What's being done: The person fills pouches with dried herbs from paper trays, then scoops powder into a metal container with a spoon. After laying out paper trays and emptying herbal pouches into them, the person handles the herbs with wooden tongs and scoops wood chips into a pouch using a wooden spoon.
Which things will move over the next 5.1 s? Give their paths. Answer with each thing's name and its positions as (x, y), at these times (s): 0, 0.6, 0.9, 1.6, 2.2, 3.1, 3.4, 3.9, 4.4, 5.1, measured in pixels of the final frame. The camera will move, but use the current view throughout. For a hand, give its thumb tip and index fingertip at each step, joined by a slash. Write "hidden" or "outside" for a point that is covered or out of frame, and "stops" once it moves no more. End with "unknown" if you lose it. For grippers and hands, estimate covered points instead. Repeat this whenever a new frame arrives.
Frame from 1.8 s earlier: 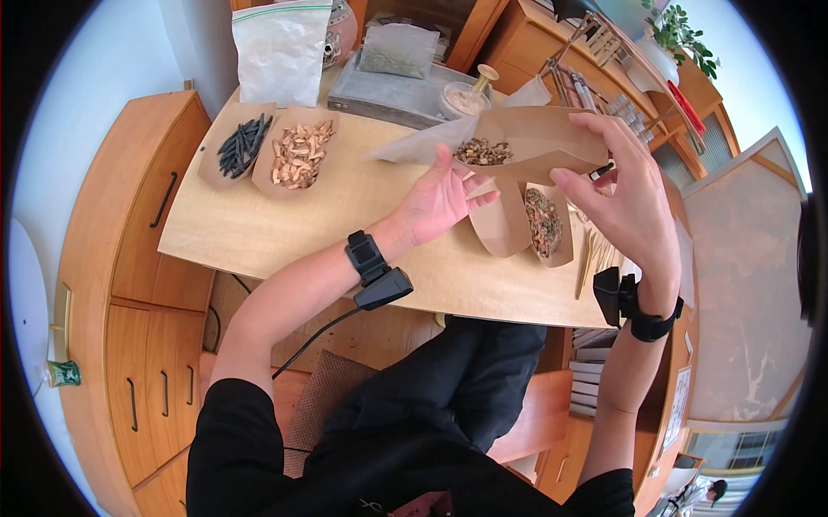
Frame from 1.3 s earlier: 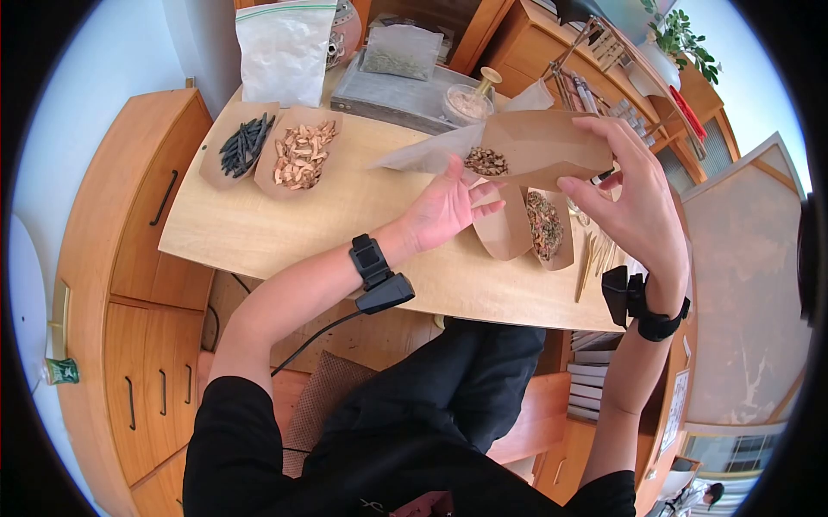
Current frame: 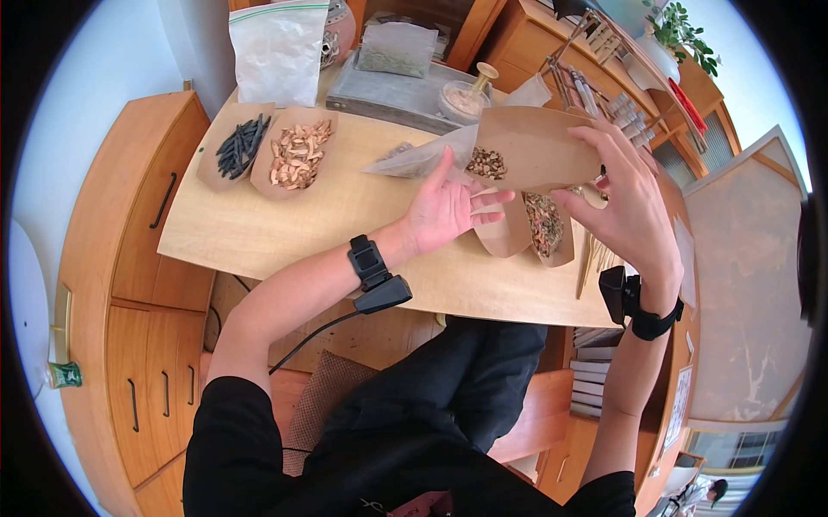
brown paper tray: (534, 149) (537, 151) (536, 153) (530, 143) (533, 146) (527, 153) (525, 153) (515, 155) (520, 155) (516, 189)
translucent pouch with herbs: (423, 155) (426, 156) (428, 157) (429, 157) (432, 162) (432, 165) (430, 165) (429, 165) (430, 165) (440, 139)
left hand: (444, 143)/(502, 164) (467, 160)/(511, 180) (481, 185)/(518, 195) (477, 178)/(499, 202) (484, 188)/(508, 205) (485, 188)/(504, 215) (485, 187)/(500, 217) (484, 183)/(497, 214) (480, 178)/(495, 203) (446, 139)/(479, 159)
right hand: (568, 189)/(584, 135) (570, 195)/(586, 139) (572, 197)/(586, 143) (565, 185)/(578, 128) (573, 192)/(583, 134) (542, 197)/(566, 135) (544, 196)/(565, 136) (539, 205)/(539, 143) (555, 210)/(555, 145) (520, 233)/(572, 206)

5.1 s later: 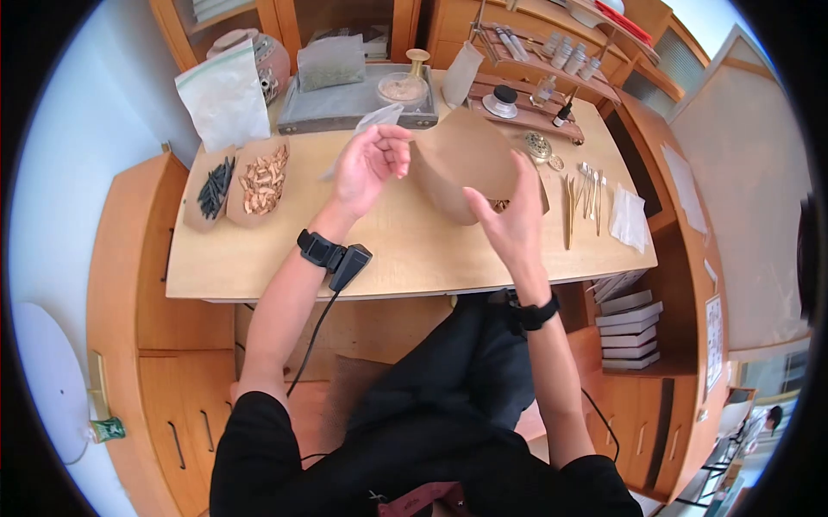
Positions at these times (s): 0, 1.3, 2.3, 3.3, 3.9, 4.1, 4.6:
brown paper tray: (464, 155) (457, 179) stops
translucent pouch with herbs: (367, 131) (395, 152) (379, 177) (360, 166) (366, 165) (365, 146) (415, 82)
left hand: (372, 128)/(408, 137) (371, 133)/(400, 164) (376, 191)/(370, 164) (354, 171)/(348, 153) (340, 142)/(358, 137) (331, 118)/(351, 115) (381, 53)/(399, 57)
right hand: (469, 193)/(514, 152) (389, 208)/(392, 198) (418, 198)/(403, 206) (416, 206)/(408, 198) (418, 204)/(408, 215) (421, 202)/(410, 216) (472, 124)/(471, 128)

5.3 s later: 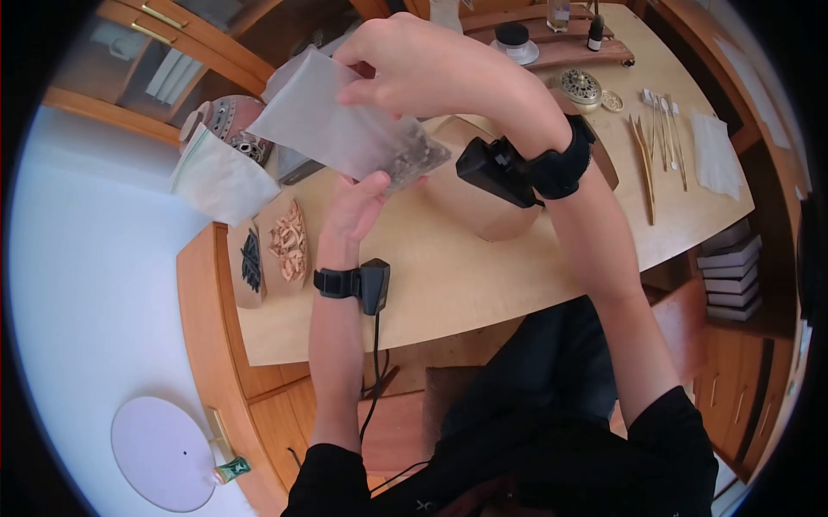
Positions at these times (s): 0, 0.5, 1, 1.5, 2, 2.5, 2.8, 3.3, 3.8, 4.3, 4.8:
translucent pouch with herbs: (347, 124) (353, 120) (368, 123) (393, 137) (390, 133) (352, 120) (344, 131) (358, 128) (357, 129) (347, 124) (338, 119)
left hand: (377, 169)/(387, 124) (401, 168)/(402, 135) (398, 169)/(407, 143) (370, 171)/(411, 156) (409, 200)/(397, 140) (363, 153)/(349, 118) (365, 148)/(343, 115) (365, 145)/(328, 113) (340, 143)/(321, 129) (324, 143)/(307, 133) (322, 144)/(304, 133)
right hand: (362, 94)/(364, 89) (358, 74)/(374, 73) (359, 37)/(380, 46) (398, 47)/(423, 52) (395, 57)/(421, 70) (361, 41)/(366, 7) (364, 140)/(348, 98) (380, 123)/(369, 99) (385, 94)/(389, 81) (382, 85)/(379, 74) (381, 89)/(386, 83)

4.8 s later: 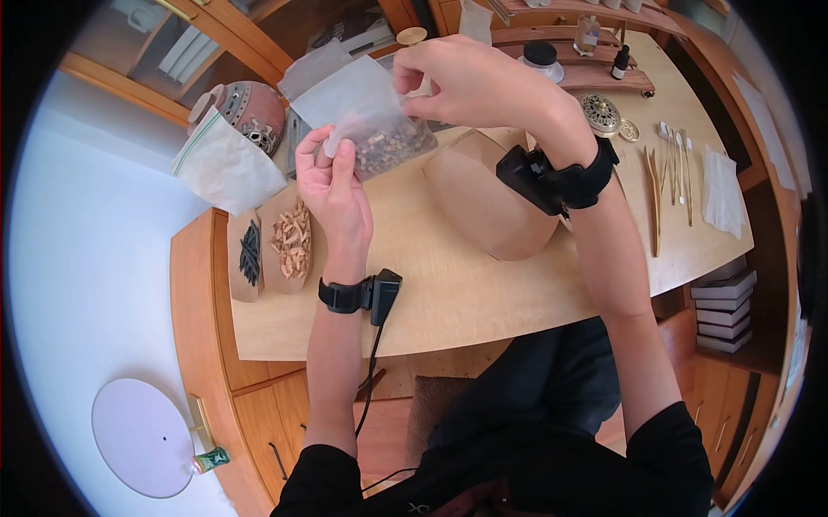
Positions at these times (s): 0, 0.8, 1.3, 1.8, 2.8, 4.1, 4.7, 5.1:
translucent pouch with herbs: (365, 120) (364, 115) (377, 137) (375, 128) (306, 107) (311, 117) stops
left hand: (344, 144)/(325, 129) (343, 143)/(326, 131) (340, 144)/(325, 132) (339, 139)/(338, 135) (291, 99)/(290, 107) (306, 112)/(299, 102) (298, 107)/(283, 109) (290, 111)/(283, 104)
right hand: (414, 95)/(419, 89) (425, 69)/(426, 64) (415, 114)/(411, 104) (420, 94)/(423, 84) (494, 48)/(489, 38) (469, 58)/(474, 39) (477, 59)/(479, 41) (474, 58)/(484, 45)

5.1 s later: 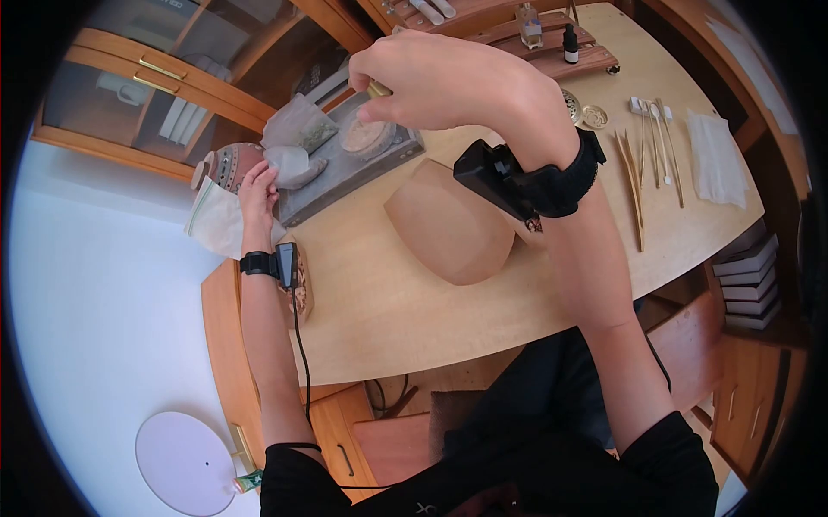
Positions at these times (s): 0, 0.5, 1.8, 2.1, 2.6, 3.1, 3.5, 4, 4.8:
brown paper tray: (449, 225) (449, 225) (449, 225) (449, 225) (449, 225) (449, 225) (449, 225) (449, 225) (427, 225)
translucent pouch with herbs: (294, 167) (276, 152) (277, 134) (283, 141) stops
left hand: (273, 168)/(267, 162) (247, 156)/(240, 150) (291, 141)/(289, 131) (353, 191)/(354, 182) (398, 205)/(389, 208) (398, 209)/(393, 225) (388, 206)/(385, 223) (376, 209)/(374, 223) (368, 204)/(369, 220)
right hand: (372, 108)/(385, 89) (374, 109)/(387, 91) (375, 106)/(386, 86) (378, 108)/(387, 86) (391, 96)/(399, 80) (392, 114)/(393, 91) (417, 150)/(420, 125) (444, 191)/(459, 178) (447, 209)/(468, 203)

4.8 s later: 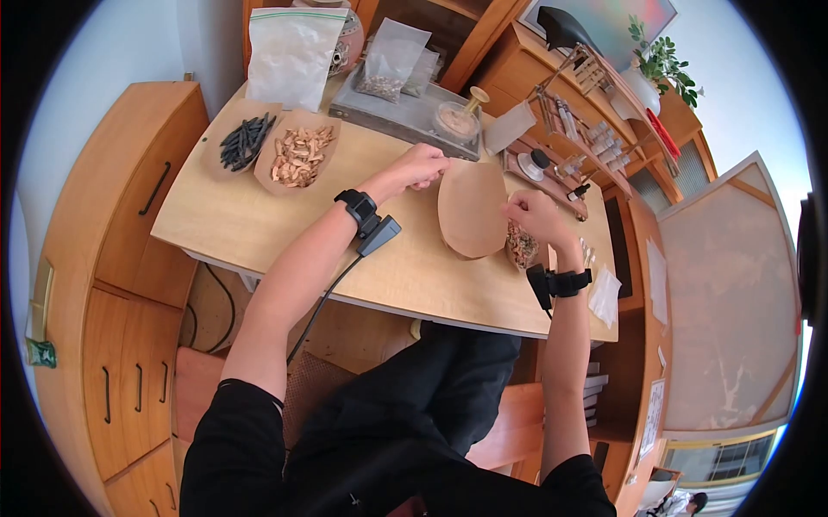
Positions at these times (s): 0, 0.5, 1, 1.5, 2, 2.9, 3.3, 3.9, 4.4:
brown paper tray: (472, 208) (494, 190) (478, 189) (470, 223) stops
empty translucent pouch: (604, 296) (604, 296) (604, 296) (604, 296) (604, 296) (608, 286) (606, 286) (630, 298) (637, 213)
empty brown paper tray: hidden (456, 222) (461, 242) hidden hidden hidden hidden hidden hidden
left hand: (451, 164)/(441, 172) (452, 159)/(442, 175) (449, 159)/(447, 166) (456, 168)/(446, 170) (457, 188)/(451, 174) (454, 181)/(452, 174) (455, 181)/(453, 176) (452, 176)/(450, 177) (473, 156)/(479, 165)
right hand: (504, 210)/(511, 216) (524, 193)/(530, 206) (511, 190)/(516, 204) (526, 215)/(530, 225) (567, 262)/(568, 269) (596, 288)/(611, 301) (597, 293)/(606, 301) (635, 306)/(633, 312) (654, 241)/(653, 247)

